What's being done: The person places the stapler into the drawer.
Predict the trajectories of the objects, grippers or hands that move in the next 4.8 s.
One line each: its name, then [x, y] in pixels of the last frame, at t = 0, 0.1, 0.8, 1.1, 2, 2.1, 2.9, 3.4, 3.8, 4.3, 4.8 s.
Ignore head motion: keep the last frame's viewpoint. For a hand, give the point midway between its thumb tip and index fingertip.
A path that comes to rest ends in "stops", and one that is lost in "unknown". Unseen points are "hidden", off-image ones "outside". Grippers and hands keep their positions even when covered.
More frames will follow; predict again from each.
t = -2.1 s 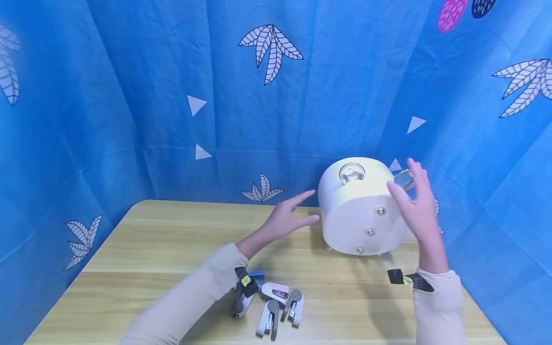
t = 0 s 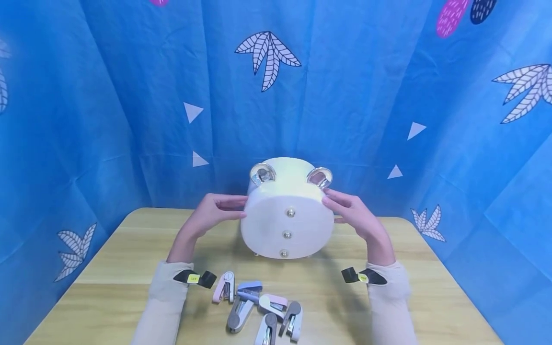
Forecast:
white arched drawer with gold knob: [290, 209] [288, 208] [288, 207] [288, 207] [288, 207] [288, 208] [289, 235] [288, 237] stops
white rectangular drawer with gold knob: [287, 234] [285, 233] [286, 231] [302, 234] [302, 234] [302, 234] hidden hidden hidden hidden hidden
left hand: [243, 207] [241, 206] [244, 199] [269, 211] [292, 217] [292, 219] [295, 253] [293, 260] [295, 293] [299, 324] [295, 329]
right hand: [321, 196] [319, 196] [317, 188] [319, 185] stops

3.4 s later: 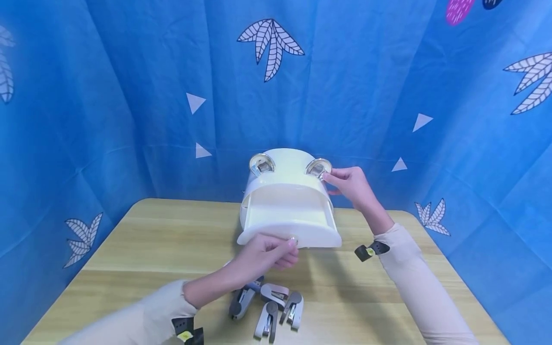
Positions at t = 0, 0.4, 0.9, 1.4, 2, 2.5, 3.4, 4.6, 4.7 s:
grey and white mini stapler: [292, 309] [292, 309] [292, 309] [294, 315] [297, 320] [285, 316] [267, 189] [270, 213] [269, 213]
left hand: [294, 252] [296, 284] [299, 314] [295, 319] [297, 324] [288, 320] [268, 194] [267, 214] [267, 214]

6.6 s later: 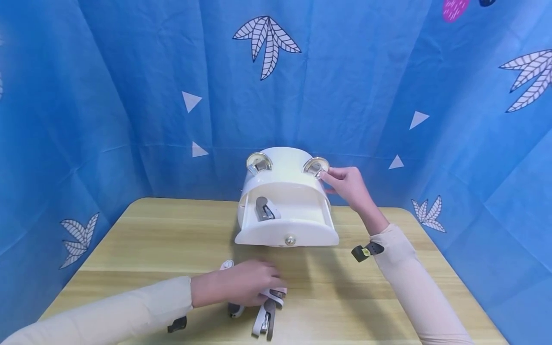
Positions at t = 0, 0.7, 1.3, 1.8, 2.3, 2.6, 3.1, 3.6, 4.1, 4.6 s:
pink and white mini stapler: [275, 294] [275, 292] [280, 292] [299, 289] [284, 206] [277, 182] [289, 192] [291, 204] [293, 210] [293, 204]
left hand: [273, 294] [270, 295] [275, 293] [294, 281] [281, 208] [276, 186] [283, 194] [284, 206] [287, 210] [293, 207]

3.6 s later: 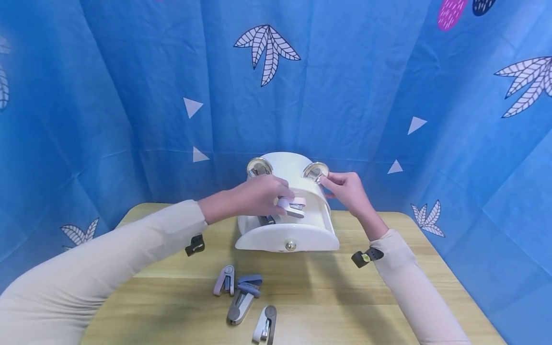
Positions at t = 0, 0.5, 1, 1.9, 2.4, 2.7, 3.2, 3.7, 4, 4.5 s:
white arched drawer with gold knob: [288, 236] [288, 236] [288, 236] [288, 236] [288, 236] [288, 236] [287, 233] [288, 225] [287, 217] [286, 206]
left hand: [285, 210] [287, 214] [293, 211] [297, 223] [305, 288] [299, 262] [297, 252] [296, 244] [295, 235] [292, 222]

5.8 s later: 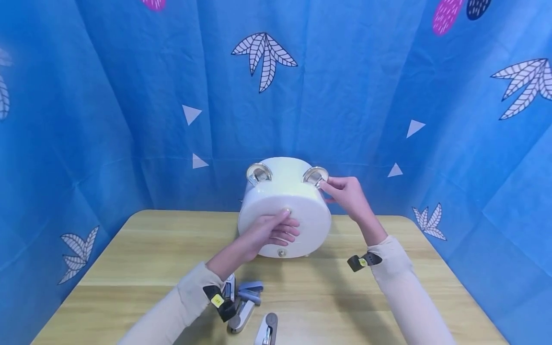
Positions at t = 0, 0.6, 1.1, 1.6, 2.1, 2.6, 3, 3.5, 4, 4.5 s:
white rectangular drawer with gold knob: [304, 234] [286, 232] [289, 233] [288, 236] [286, 239] [286, 247] [286, 249] stops
left hand: [290, 219] [282, 237] [286, 239] [287, 245] [286, 252] [288, 263] [288, 268] [287, 272] [283, 305] [266, 324]

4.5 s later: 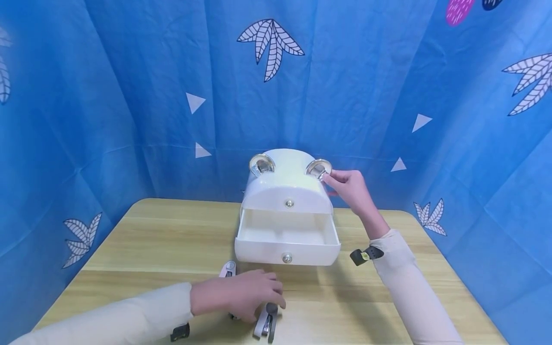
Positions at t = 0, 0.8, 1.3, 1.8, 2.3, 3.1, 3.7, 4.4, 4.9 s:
grey and white mini stapler: [267, 322] [273, 325] [285, 293] [266, 221] [263, 217] [261, 225] [266, 228] stops
left hand: [266, 315] [265, 324] [280, 292] [261, 226] [255, 223] [256, 228] [262, 225] [239, 211] [227, 249]

